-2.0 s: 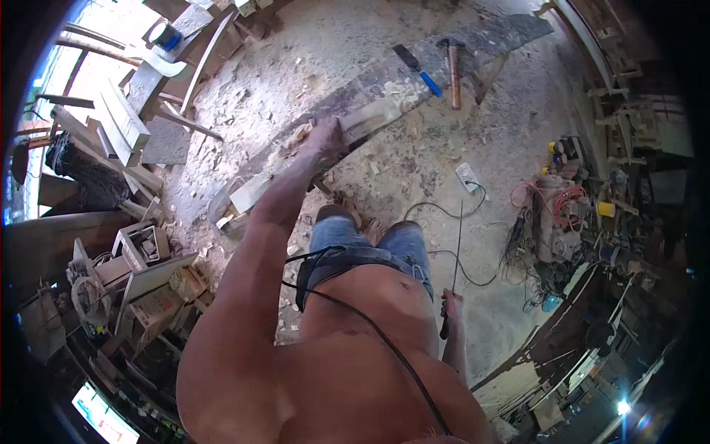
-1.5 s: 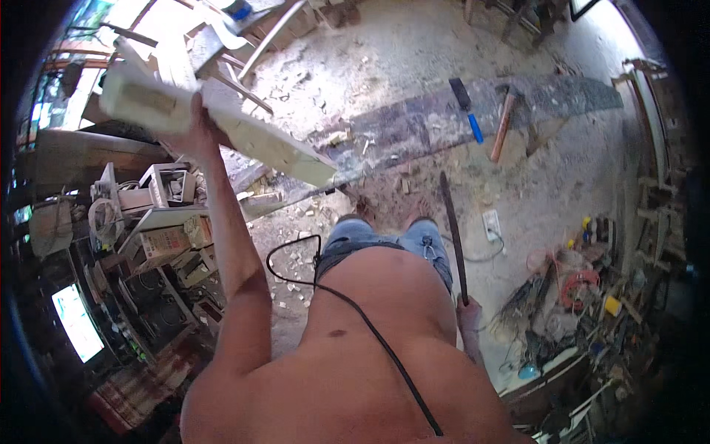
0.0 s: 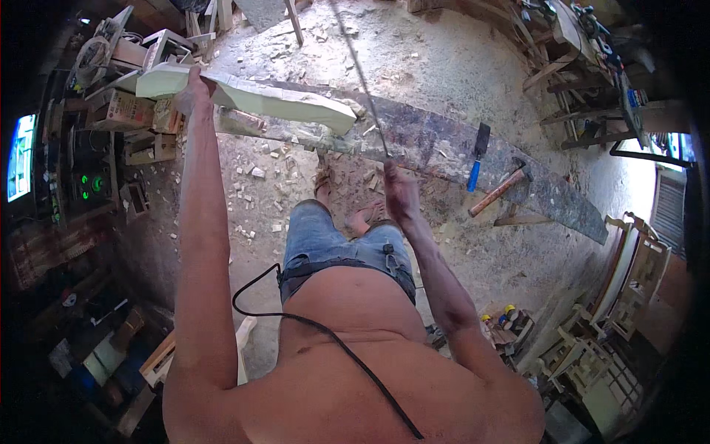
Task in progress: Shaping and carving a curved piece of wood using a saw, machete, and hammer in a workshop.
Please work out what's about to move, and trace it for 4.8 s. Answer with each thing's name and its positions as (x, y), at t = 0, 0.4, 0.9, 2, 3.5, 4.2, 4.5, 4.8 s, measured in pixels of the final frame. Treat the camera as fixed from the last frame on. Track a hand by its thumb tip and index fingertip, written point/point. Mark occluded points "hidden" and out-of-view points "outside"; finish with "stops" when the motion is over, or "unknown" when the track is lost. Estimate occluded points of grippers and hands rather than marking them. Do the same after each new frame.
long dark machete: (367, 94) (370, 135) (376, 130) (383, 155) (395, 106) (362, 139) (384, 113) (361, 131)
curved pale wood piece, roughly carved: (250, 95) (258, 91) (269, 94) (270, 120) (280, 93) (277, 94) (268, 96) (273, 93)
left hand: (192, 65)/(195, 75) (212, 57)/(201, 68) (220, 56)/(216, 67) (232, 76)/(223, 87) (253, 65)/(228, 78) (252, 64)/(224, 73) (240, 69)/(215, 81) (249, 67)/(221, 80)
right hand: (386, 163)/(387, 183) (385, 170)/(386, 190) (394, 173)/(393, 188) (390, 205)/(392, 215) (387, 171)/(384, 184) (373, 180)/(375, 197) (382, 167)/(380, 184) (375, 177)/(374, 196)

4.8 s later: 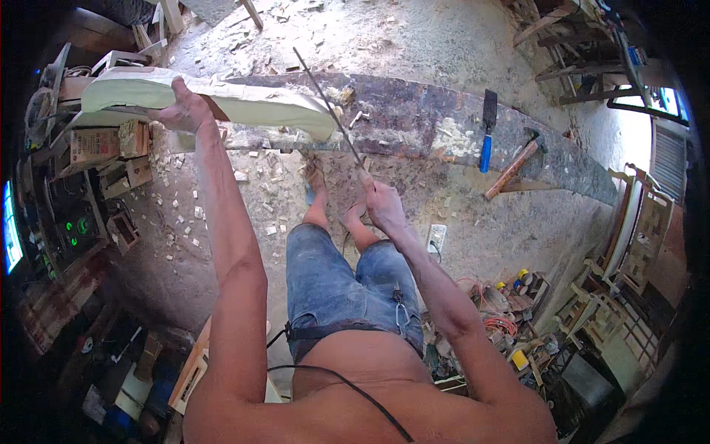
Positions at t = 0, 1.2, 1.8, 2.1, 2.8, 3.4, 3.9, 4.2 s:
long dark machete: (337, 120) (330, 119) (334, 120) (345, 114) (367, 98) (393, 79) (354, 81) (312, 122)
curved pale wood piece, roughly carved: (220, 100) (220, 106) (213, 107) (209, 145) (213, 215) (218, 221) (221, 212) (212, 206)
left hand: (182, 79)/(156, 104) (179, 83)/(152, 105) (170, 90)/(152, 108) (177, 161)/(154, 163) (212, 252)/(188, 241) (215, 269)/(212, 255) (207, 262)/(200, 249) (190, 251)/(184, 240)
right hand: (366, 175)/(368, 194) (358, 172)/(361, 193) (359, 173)/(364, 195) (363, 175)/(364, 194) (359, 179)/(366, 182) (368, 180)/(366, 187) (365, 165)/(362, 191) (346, 168)/(355, 184)

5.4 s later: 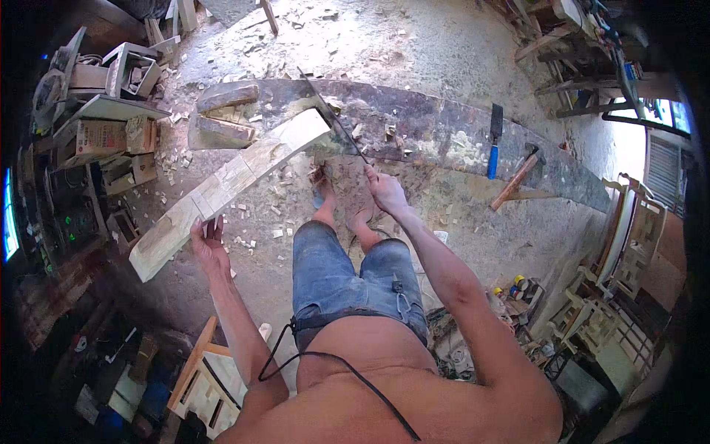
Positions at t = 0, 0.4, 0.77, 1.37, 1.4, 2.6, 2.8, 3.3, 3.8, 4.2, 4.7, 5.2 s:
long dark machete: (344, 129) (398, 150) (430, 192) (436, 148) (435, 147) (437, 164) (433, 158) (418, 166) (412, 161) (415, 154) (406, 138) (379, 126)
curved pale wood piece, roughly carved: (227, 183) (237, 179) (246, 165) outside outside hidden hidden hidden hidden hidden hidden hidden
curved pale wood piece with saw cuts: hidden hidden outside outside outside outside outside outside hidden (184, 10) (231, 56) (182, 60)
left hand: (197, 223)/(197, 215) (197, 200)/(211, 202) (199, 193)/(208, 187) outside outside outside outside outside unknown
right hand: (368, 168)/(377, 186) (417, 203)/(420, 210) (437, 241)/(440, 255) (440, 199)/(441, 213) (440, 199)/(440, 213) (428, 222)/(435, 229) (416, 215)/(424, 221) (391, 221)/(394, 228) (390, 216)/(397, 216) (408, 205)/(409, 206) (416, 206)/(402, 220) (372, 230)/(358, 239)

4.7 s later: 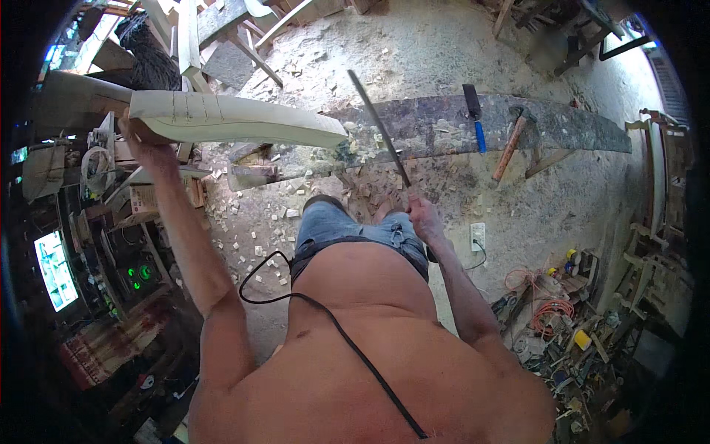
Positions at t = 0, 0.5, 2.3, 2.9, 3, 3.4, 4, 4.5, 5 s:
long dark machete: (388, 140) (348, 136) (290, 152) (273, 141) (277, 139) (291, 152) (286, 154) (293, 157) (294, 137)
curved pale wood piece with saw cuts: (238, 118) (207, 127) (205, 136) (207, 136) (209, 133) (205, 137) (204, 135) stops
left hand: (126, 121)/(135, 103) (124, 131)/(120, 129) (136, 134)/(122, 144) (129, 145)/(120, 150) (136, 135)/(123, 142) (137, 140)/(124, 147) (135, 140)/(124, 148) (138, 130)/(126, 135) (135, 130)/(123, 139)
right hand: (411, 192)/(409, 210) (367, 215)/(364, 228) (314, 191)/(320, 206) (299, 191)/(306, 211) (269, 197)/(289, 194) (314, 192)/(318, 221) (309, 195)/(316, 208) (311, 197)/(320, 214) (299, 197)/(305, 194)

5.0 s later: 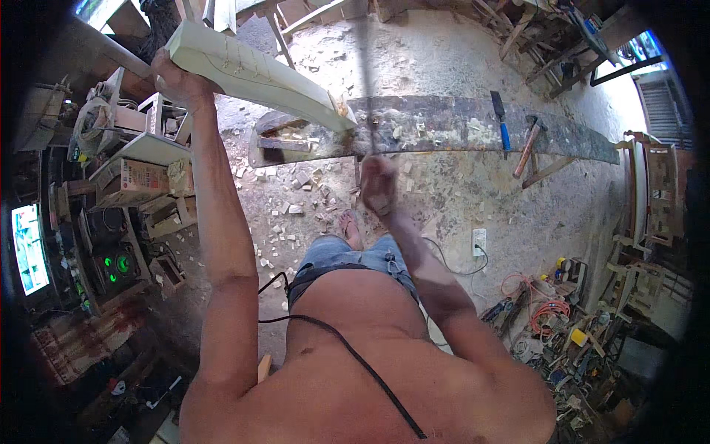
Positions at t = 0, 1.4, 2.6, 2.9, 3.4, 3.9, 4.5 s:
long dark machete: (368, 100) (401, 110) (409, 79) (358, 135) (355, 135) (380, 101) (368, 83)
curved pale wood piece with saw cuts: (262, 80) (282, 67) (271, 71) (285, 68) (276, 67) (270, 83) (276, 76)
left hand: (191, 45)/(169, 54) (195, 44)/(171, 52) (207, 33)/(189, 35) (223, 20)/(204, 24) (214, 26)/(192, 27) (196, 47)/(175, 51) (199, 41)/(176, 45)
right hand: (367, 160)/(364, 163) (382, 162)/(369, 171) (388, 137)/(381, 157) (366, 173)/(367, 181) (366, 162)/(367, 181) (388, 150)/(379, 178) (386, 147)/(383, 155)

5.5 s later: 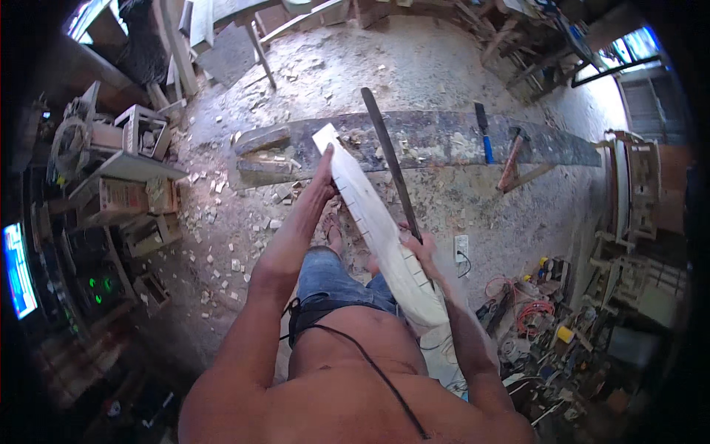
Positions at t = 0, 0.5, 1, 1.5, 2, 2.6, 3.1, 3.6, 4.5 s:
long dark machete: (393, 164) (423, 179) (395, 193) (302, 232) (307, 246) (287, 204) (226, 221) (322, 211) (358, 202)
curved pale wood piece with saw cuts: (375, 222) (254, 114) (273, 156) (271, 200) (264, 199) (271, 183) (209, 215) (217, 220) (217, 224)
left hand: (331, 143)/(347, 153) (181, 124)/(185, 103) (230, 182)/(182, 151) (249, 237)/(202, 195) (247, 235)/(204, 192) (241, 214)/(199, 172) (196, 255)/(149, 214) (210, 257)/(159, 217) (211, 259)/(161, 218)
right hand: (405, 234)/(402, 230) (422, 244)/(422, 240) (419, 254)/(413, 250) (383, 309)/(372, 299) (363, 315)/(360, 308) (354, 280)/(356, 285) (328, 303)/(329, 300) (349, 331)/(347, 317) (391, 347)/(364, 333)

